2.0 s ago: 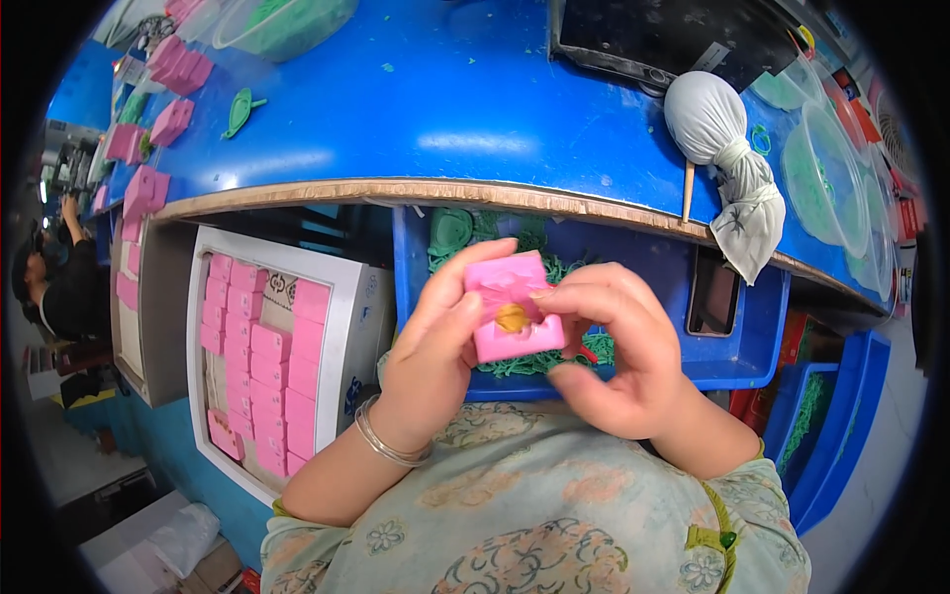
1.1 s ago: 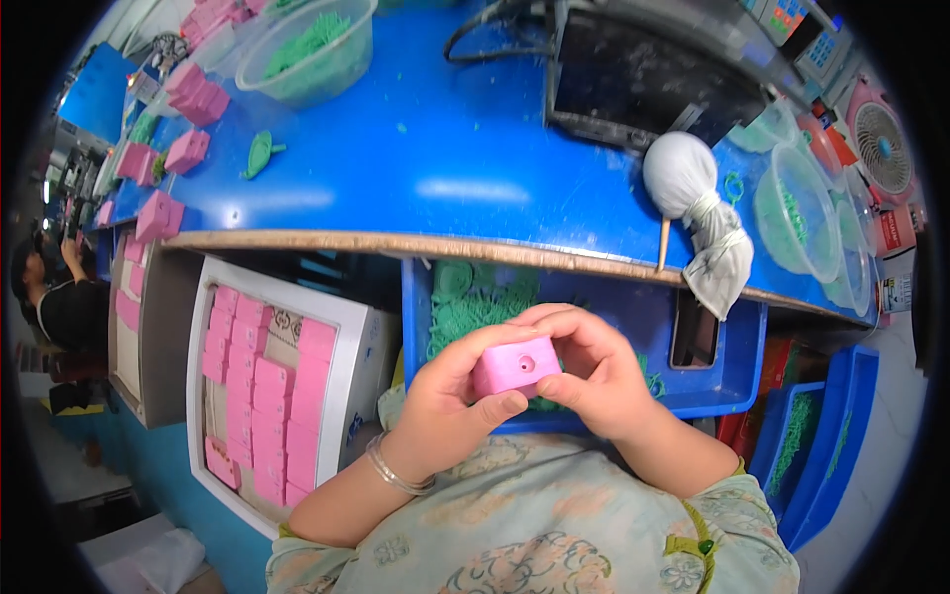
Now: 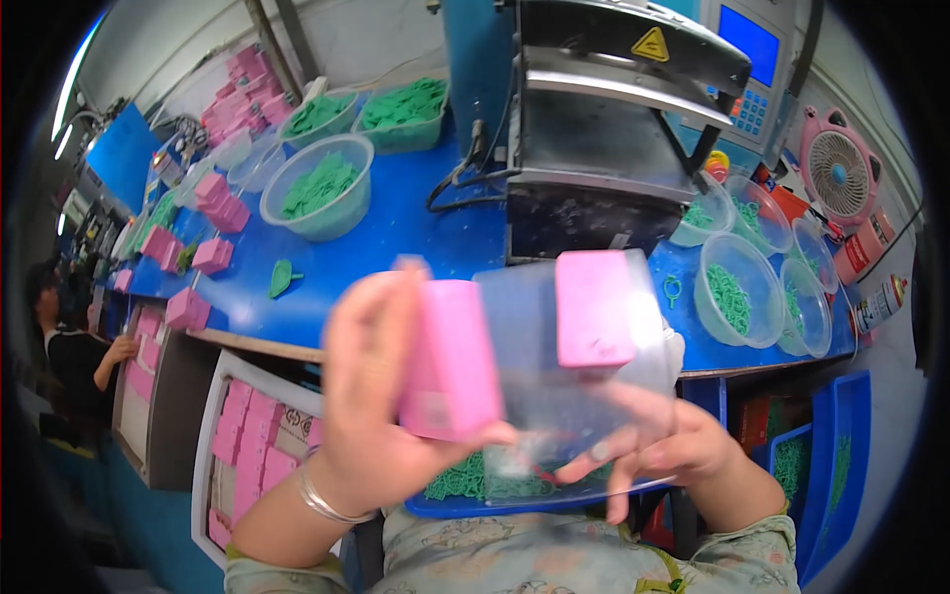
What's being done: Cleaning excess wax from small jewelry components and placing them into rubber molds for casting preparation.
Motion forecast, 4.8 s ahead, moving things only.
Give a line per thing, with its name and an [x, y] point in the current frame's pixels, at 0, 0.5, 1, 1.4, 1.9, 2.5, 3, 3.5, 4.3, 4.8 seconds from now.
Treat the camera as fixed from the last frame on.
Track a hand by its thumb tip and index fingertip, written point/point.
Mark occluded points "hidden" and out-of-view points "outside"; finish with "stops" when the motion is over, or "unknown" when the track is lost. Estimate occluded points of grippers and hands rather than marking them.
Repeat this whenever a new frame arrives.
pink rubber mold: [450, 359] [511, 402] [533, 427] [650, 206] [596, 97] hidden hidden hidden hidden hidden
pink rubber mold: [594, 309] [442, 305] [442, 305] [449, 318] [460, 320] [483, 394] [271, 436] [290, 421] stops
pink rubber mold: [281, 465] [281, 465] [281, 465] [281, 465] [281, 465] [281, 465] [285, 465] [288, 464] [439, 469] [446, 469]
clear plastic plate: [572, 379] [523, 423] [554, 439] [624, 343] [610, 157] [614, 161] [659, 129] [649, 132] hidden hidden
left hand: [504, 430]/[411, 263] [515, 442]/[504, 380] [528, 472]/[540, 457] [474, 337]/[425, 274] [486, 353]/[436, 269] [497, 426]/[471, 356] [300, 444]/[265, 430] [303, 476]/[282, 448] [481, 495]/[452, 427] [474, 482]/[453, 453]
right hand: [645, 460]/[582, 388] [550, 510]/[503, 462] [553, 508]/[516, 473] [739, 438]/[642, 346] [726, 196]/[674, 183] [711, 186]/[671, 201] [717, 179]/[687, 177] [709, 181]/[679, 177] [442, 498]/[447, 449] [470, 474]/[483, 485]

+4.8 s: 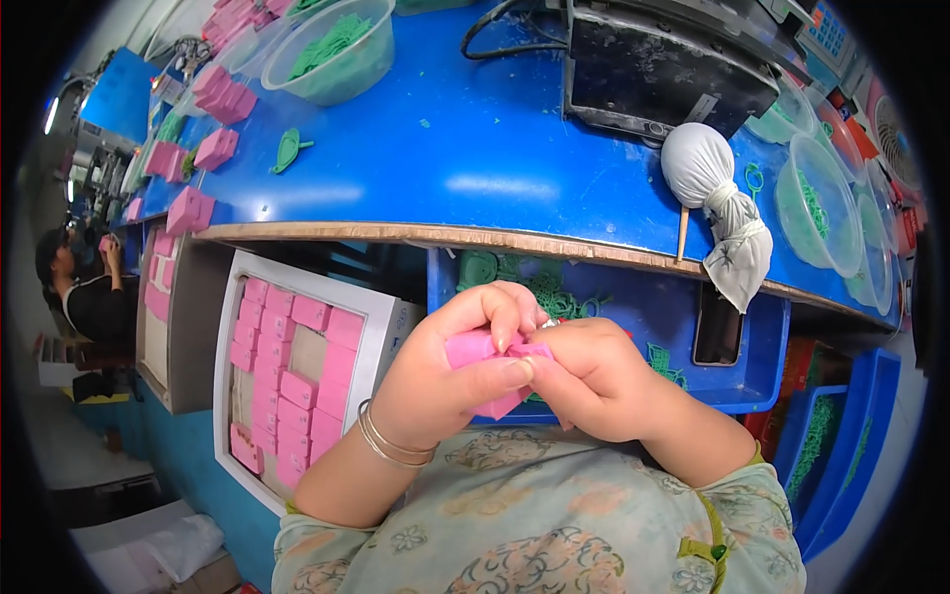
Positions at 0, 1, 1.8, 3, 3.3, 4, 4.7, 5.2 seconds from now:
pink rubber mold: [490, 368] [566, 314] [434, 335] [501, 352] [509, 358] [530, 330] [518, 349] [527, 348]
green wax ring: hidden hidden [421, 299] [524, 355] [519, 347] [520, 349] [520, 351] [525, 361]
left hand: [527, 388]/[500, 346] [586, 415]/[531, 326] [338, 257]/[425, 247] [438, 269]/[533, 296] [447, 269]/[541, 299] [570, 371]/[545, 290] [482, 299]/[519, 274] [503, 308]/[524, 270]
right hand: [521, 376]/[533, 391] [544, 365]/[574, 301] [506, 421]/[529, 421] [561, 348]/[561, 343] [552, 334]/[524, 337] [542, 347]/[550, 335] [554, 361]/[545, 319] [550, 370]/[543, 348]

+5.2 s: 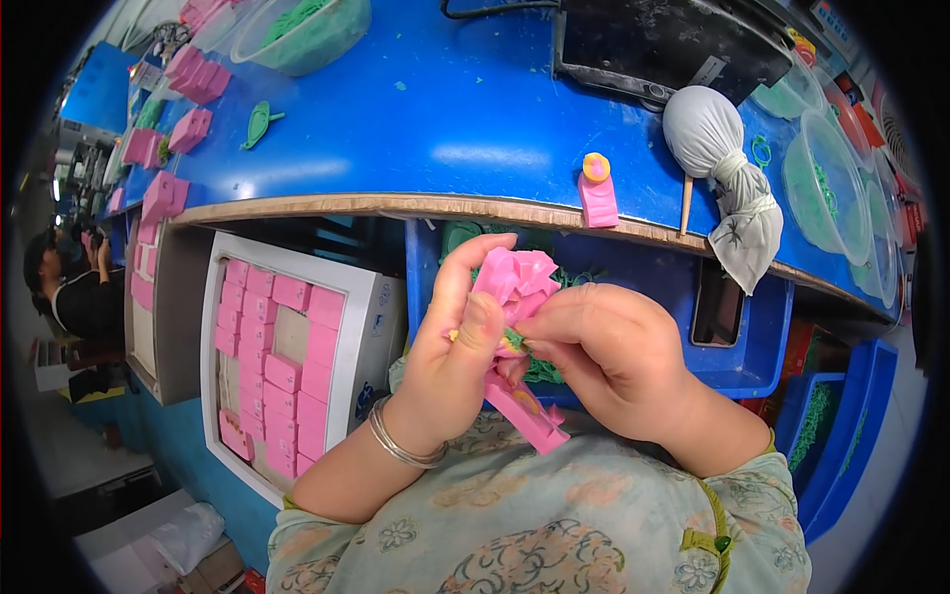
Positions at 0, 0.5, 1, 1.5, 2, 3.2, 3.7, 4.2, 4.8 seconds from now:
pink rubber mold: [514, 330] [509, 334] [443, 258] [461, 113] stops
green wax ring: [512, 343] [524, 341] [623, 283] [592, 249] [570, 320] [564, 333] [574, 330] stops
left hand: [485, 285]/[511, 242] [482, 299]/[498, 240] [476, 253]/[395, 159] [490, 206]/[445, 117] [539, 326]/[552, 302] [566, 364]/[574, 293] [564, 356]/[582, 299] [566, 358]/[586, 298] [565, 358]/[591, 301]
right hand: [540, 352]/[532, 330] [547, 349]/[553, 311] [631, 334]/[608, 288] [623, 292]/[585, 223] [568, 310]/[540, 247] [571, 338]/[575, 319] [568, 336]/[573, 316] stops

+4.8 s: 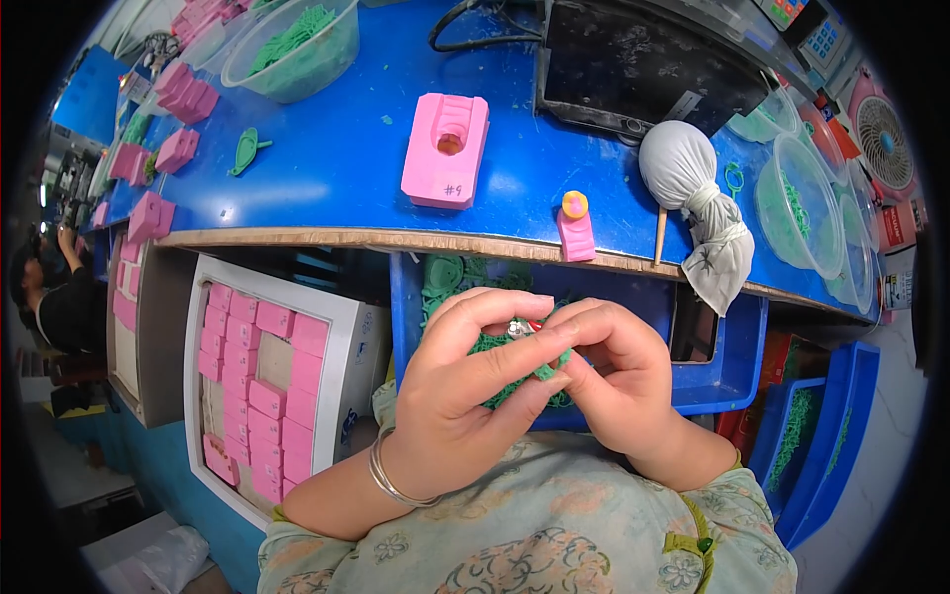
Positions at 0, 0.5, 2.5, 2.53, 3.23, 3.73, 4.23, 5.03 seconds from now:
pink rubber mold: [445, 150] [445, 150] [445, 150] [445, 150] [445, 150] [445, 150] [445, 150] [431, 301]
green wax ring: [552, 364] [554, 364] [560, 358] [560, 358] [551, 357] [552, 349] [832, 70] hidden
right hand: [551, 359]/[546, 345] [552, 358]/[546, 344] [565, 350]/[569, 333] [566, 351]/[569, 333] [551, 359]/[557, 346] [551, 363]/[559, 348] [870, 123]/[864, 89] [551, 434]/[518, 407]

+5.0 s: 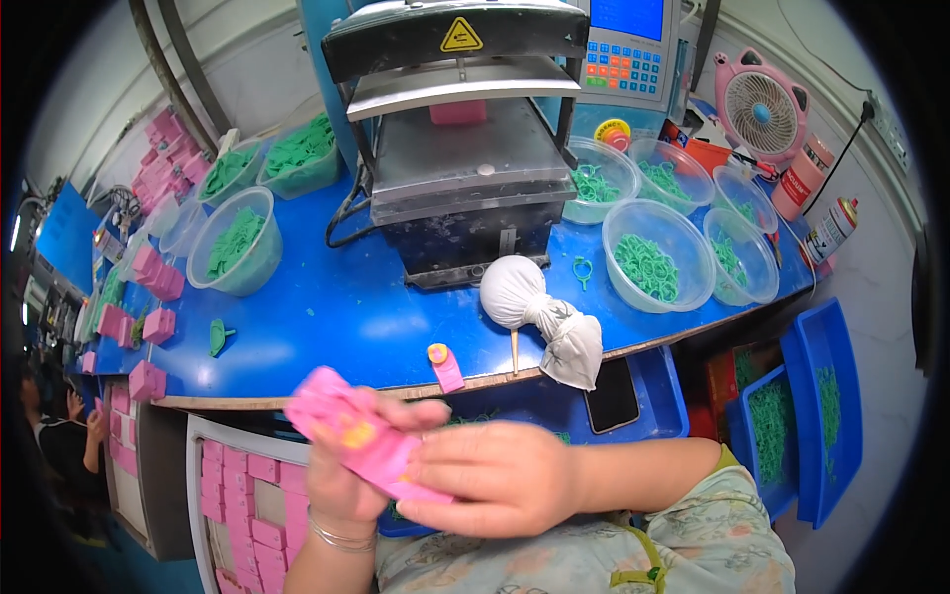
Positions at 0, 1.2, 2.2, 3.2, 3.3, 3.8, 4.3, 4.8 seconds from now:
pink rubber mold: [361, 437] [401, 470] [463, 471] [437, 469] [437, 471] [449, 484] [474, 509] [443, 479]
small pink mold insert with yellow tip: [445, 368] [445, 368] [445, 368] [417, 439] [413, 448] [427, 476] hidden hidden
white cloth powder pouch: [534, 309] [440, 449] [515, 317] stops
left hand: [312, 410]/[365, 396] [336, 427]/[397, 435] [446, 473]/[451, 418] [410, 465]/[393, 446] [407, 466]/[394, 443] [435, 483]/[430, 450] [477, 508]/[464, 474] [435, 475]/[415, 455]
right hand: [452, 508]/[407, 489] [482, 473]/[446, 437] [452, 451]/[446, 414] [446, 446]/[429, 426] [446, 456]/[426, 436] [443, 484]/[447, 450] [427, 461]/[462, 452] [447, 468]/[434, 438]

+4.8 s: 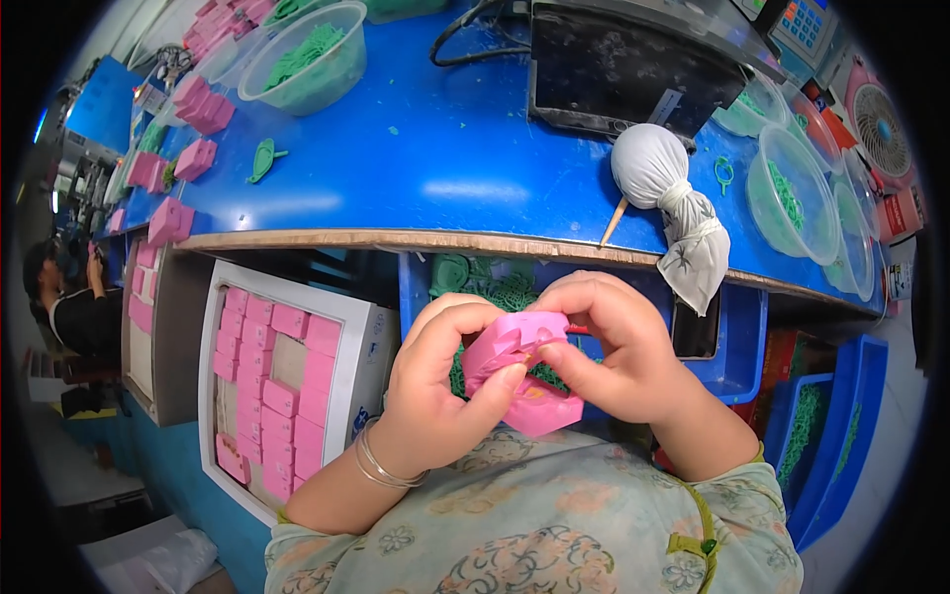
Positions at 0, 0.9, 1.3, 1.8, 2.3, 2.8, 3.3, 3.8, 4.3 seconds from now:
pink rubber mold: [521, 368] [522, 387] [522, 388] [520, 382] [544, 369] [521, 331] [518, 344] [545, 345] [437, 191]
clear plastic plate: [668, 22] [668, 22] [668, 22] [668, 22] [668, 22] [668, 22] [668, 22] [668, 22] [655, 1]
left hand: [521, 362]/[503, 330] [531, 346]/[526, 330] [532, 352]/[521, 329] [526, 348]/[516, 329] [523, 358]/[531, 332] [503, 332]/[509, 279] [519, 380]/[514, 306] [536, 391]/[548, 297] [457, 252]/[430, 139]
right hand: [541, 355]/[536, 311] [514, 398]/[519, 366] [511, 400]/[508, 365] [506, 396]/[510, 366] [521, 396]/[504, 353] [551, 353]/[547, 312] [533, 386]/[554, 316] [541, 385]/[555, 325] [750, 33]/[689, 43]

